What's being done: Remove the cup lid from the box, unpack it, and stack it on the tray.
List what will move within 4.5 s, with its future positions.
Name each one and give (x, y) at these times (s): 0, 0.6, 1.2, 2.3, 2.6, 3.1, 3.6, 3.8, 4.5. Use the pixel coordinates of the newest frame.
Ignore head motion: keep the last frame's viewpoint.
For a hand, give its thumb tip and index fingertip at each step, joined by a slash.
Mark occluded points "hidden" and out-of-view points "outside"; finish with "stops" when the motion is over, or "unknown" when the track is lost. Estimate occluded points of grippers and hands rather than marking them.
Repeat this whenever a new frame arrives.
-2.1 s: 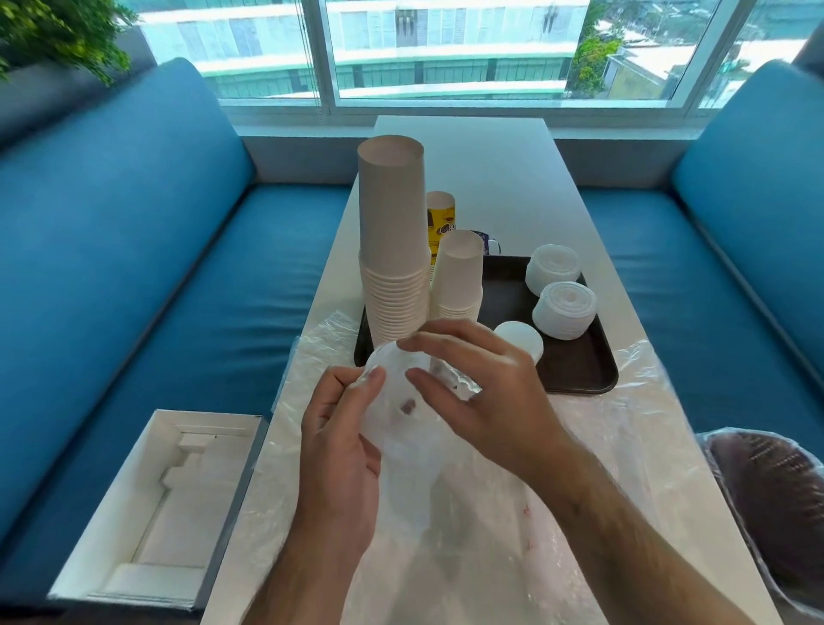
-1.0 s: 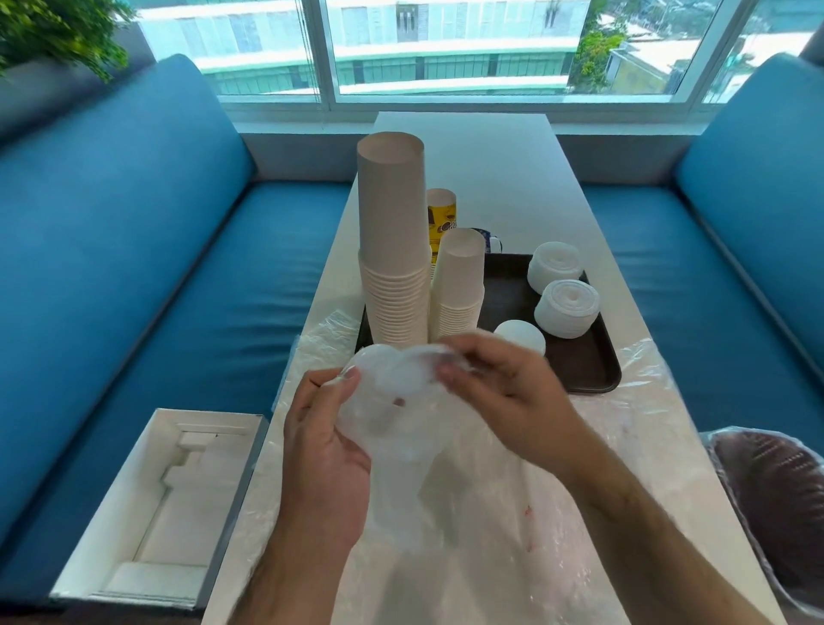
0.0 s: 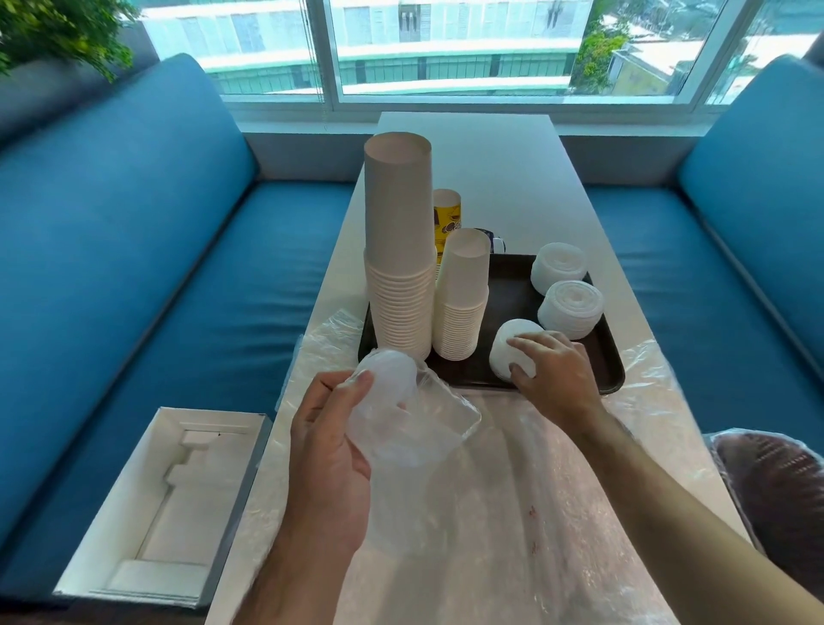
clear plastic bag: (412, 445) (419, 479) (427, 483) (423, 477) (423, 476) (421, 449) (419, 441) (415, 438) (393, 356)
stack of white cup lids: (515, 352) (515, 352) (515, 352) (515, 352) (518, 344) (512, 271) (512, 256) (508, 258) (510, 263)
translucent cup lid: (386, 378) (414, 392) (442, 368) (521, 333) hidden hidden hidden hidden hidden
left hand: (380, 381)/(374, 378) (417, 386)/(414, 369) (428, 411)/(416, 375) (408, 403)/(409, 393) (409, 396)/(408, 386) (401, 392)/(408, 381) (405, 389)/(406, 376) (397, 380)/(378, 357) (345, 325)/(323, 292)
right hand: (515, 369)/(512, 341) (439, 372)/(426, 356) (467, 363)/(448, 350) (521, 369)/(514, 332) (527, 370)/(519, 342) (522, 317)/(513, 288) (524, 301)/(517, 293) (522, 292)/(511, 286) (466, 400)/(412, 411)

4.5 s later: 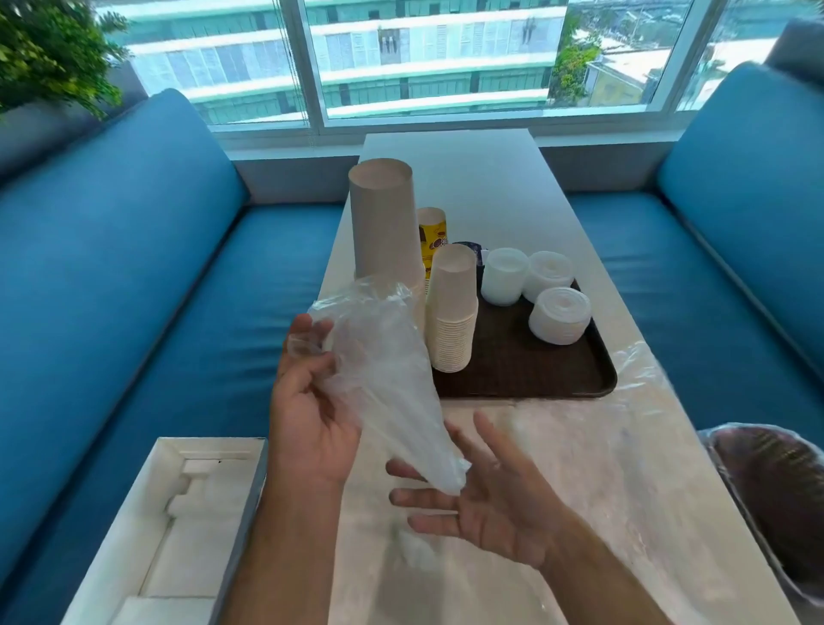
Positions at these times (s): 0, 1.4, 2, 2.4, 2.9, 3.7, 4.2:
clear plastic bag: (386, 374) (399, 386) (383, 374) (391, 357) (394, 343) (394, 375) (416, 457)
left hand: (339, 346)/(316, 316) (349, 381)/(334, 331) (280, 414)/(265, 336) (291, 401)/(270, 331) (292, 424)/(295, 344) (260, 485)/(270, 335) (289, 526)/(309, 385)
right hand: (460, 412)/(410, 426) (460, 388)/(444, 385) (447, 388)/(443, 289) (463, 405)/(453, 282) (485, 396)/(474, 269) (495, 462)/(460, 305) (461, 440)/(473, 350)

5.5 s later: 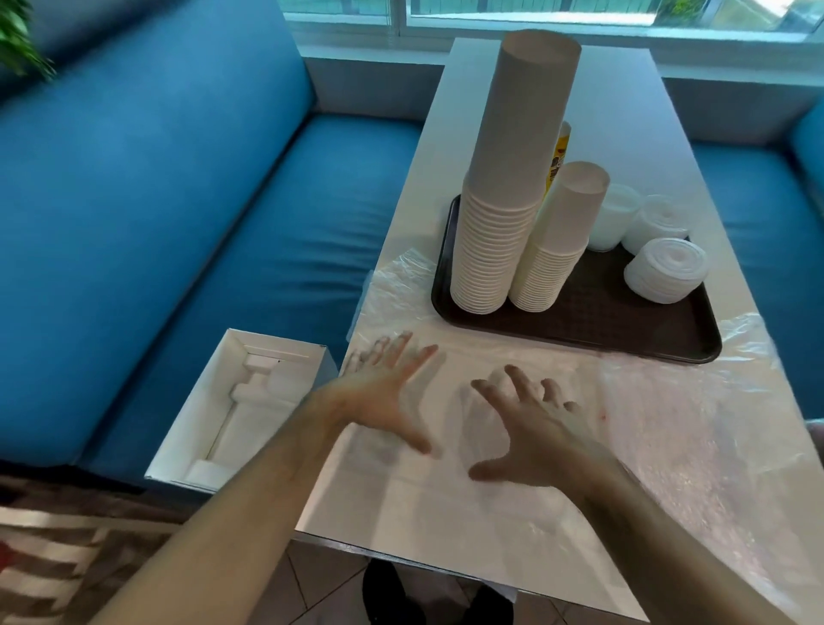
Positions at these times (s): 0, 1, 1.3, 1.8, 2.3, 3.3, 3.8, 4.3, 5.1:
clear plastic bag: (457, 425) (493, 441) stops
cup lids in a plastic bag: (291, 380) (291, 380) (289, 381) (274, 351) (365, 316) (400, 291) (395, 281) (391, 284) (372, 293)
left hand: (427, 443)/(435, 341) (304, 372)/(297, 370) (305, 399)/(284, 374) (283, 350)/(261, 330) (380, 353)/(330, 292) (385, 277)/(401, 252) (354, 269)/(419, 243) (330, 278)/(415, 252) (321, 266)/(371, 245)
right hand: (470, 473)/(472, 374) (384, 442)/(371, 362) (381, 441)/(368, 360) (366, 435)/(367, 360) (357, 313)/(364, 292) (499, 354)/(515, 397) (476, 308)/(485, 327) (457, 343)/(479, 325) (468, 308)/(492, 296)

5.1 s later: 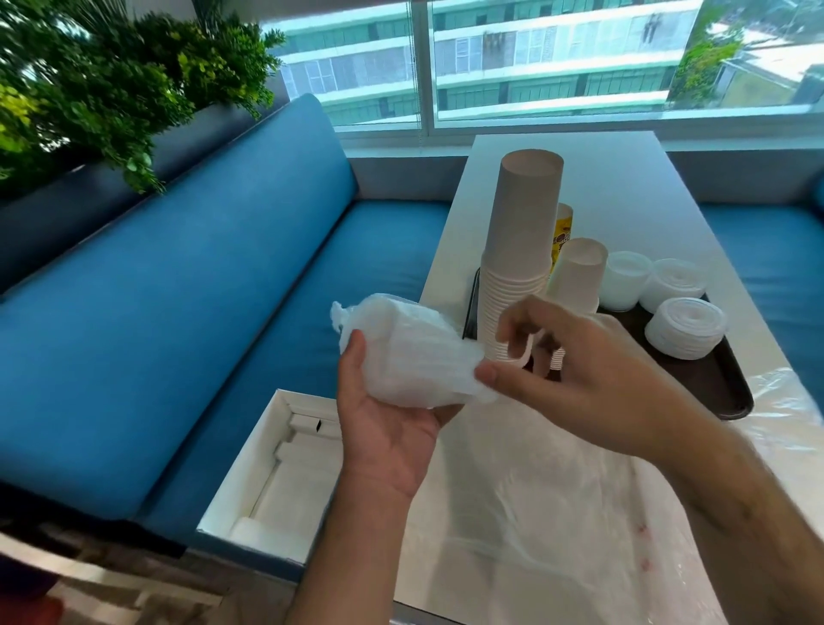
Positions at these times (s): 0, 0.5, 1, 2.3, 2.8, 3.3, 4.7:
cup lids in a plastic bag: (408, 352) (397, 356) (387, 359) (354, 358) (402, 336) (405, 333) (481, 369)
left hand: (369, 332)/(407, 314) (370, 338)/(394, 320) (341, 328)/(392, 312) unknown
right hand: (480, 362)/(502, 353) (448, 403)/(500, 427) (470, 386)/(466, 362) (440, 307)/(430, 322) (411, 358)/(440, 370) (471, 426)/(481, 432) (513, 394)/(513, 374)

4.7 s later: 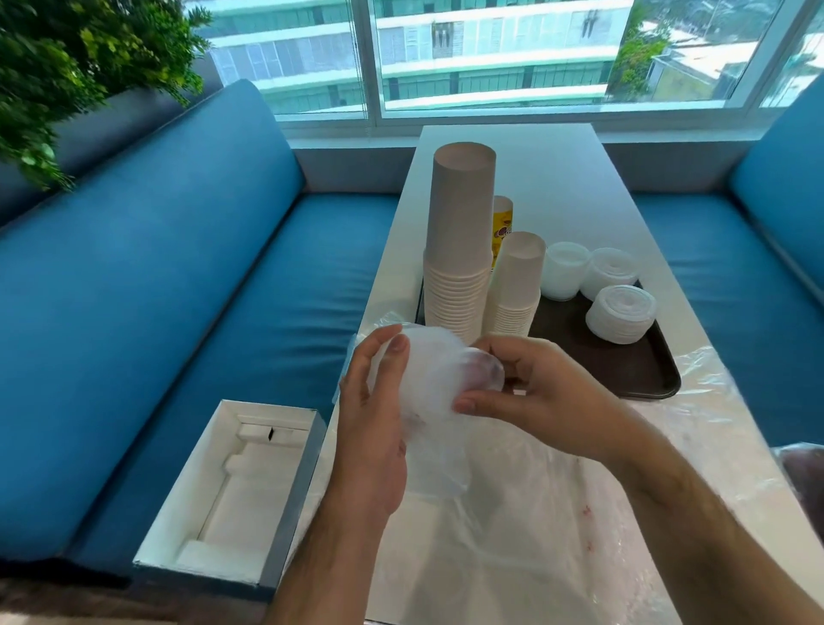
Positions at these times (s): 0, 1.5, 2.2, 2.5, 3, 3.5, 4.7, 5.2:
cup lids in a plastic bag: (418, 374) (453, 379) (441, 388) (442, 386) (447, 384) (448, 383) (432, 380) (427, 379)
translucent cup lid: (469, 378) (577, 363) (577, 363) hidden hidden hidden hidden hidden
translucent cup lid: hidden (466, 372) (571, 337) (568, 356) (563, 355) (575, 354) hidden hidden
translucent cup lid: hidden hidden hidden hidden hidden (460, 372) (561, 352) (563, 351)
left hand: (400, 340)/(396, 314) (439, 338)/(417, 322) (408, 350)/(405, 333) (410, 353)/(407, 331) (421, 349)/(416, 329) (422, 345)/(414, 325) (408, 351)/(401, 330) (401, 349)/(397, 331)
right hand: (450, 398)/(450, 377) (466, 389)/(464, 341) (585, 340)/(574, 326) (561, 370)/(562, 367) (554, 354)/(545, 345) (454, 387)/(455, 340) (552, 382)/(563, 369) (556, 383)/(558, 360)

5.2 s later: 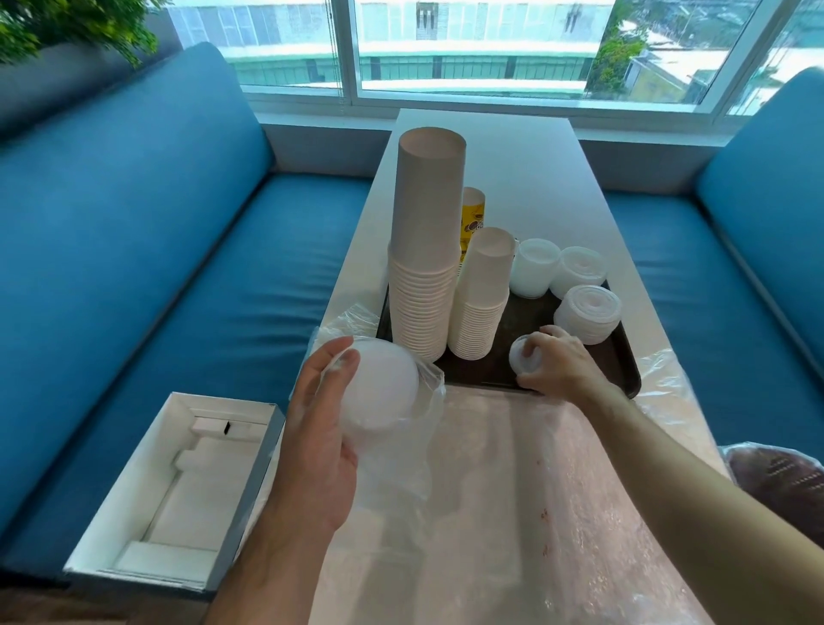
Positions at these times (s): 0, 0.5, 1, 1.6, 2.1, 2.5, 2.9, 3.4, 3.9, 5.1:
cup lids in a plastic bag: (382, 385) (381, 383) (394, 381) (401, 380) (389, 378) (378, 381) (376, 383) (378, 386) (392, 384) (361, 382)
translucent cup lid: hidden hidden hidden (405, 372) (417, 381) (549, 323) (529, 351) (532, 358) stops
translucent cup lid: hidden hidden hidden hidden hidden hidden hidden hidden (396, 374) (572, 277)
left hand: (354, 353)/(352, 331) (354, 352)/(352, 328) (382, 343)/(367, 323) (366, 346)/(364, 321) (363, 346)/(364, 323) (350, 352)/(348, 330) (345, 354)/(347, 333) (360, 356)/(354, 334) (376, 347)/(364, 325) (326, 351)/(335, 333)
right hand: (521, 383)/(524, 360) (515, 369)/(523, 347) (501, 325)/(500, 310) (407, 391)/(406, 333) (414, 393)/(426, 349) (563, 331)/(560, 312) (521, 378)/(528, 363) (523, 347)/(520, 327) (404, 380)/(401, 333) (585, 281)/(580, 270)

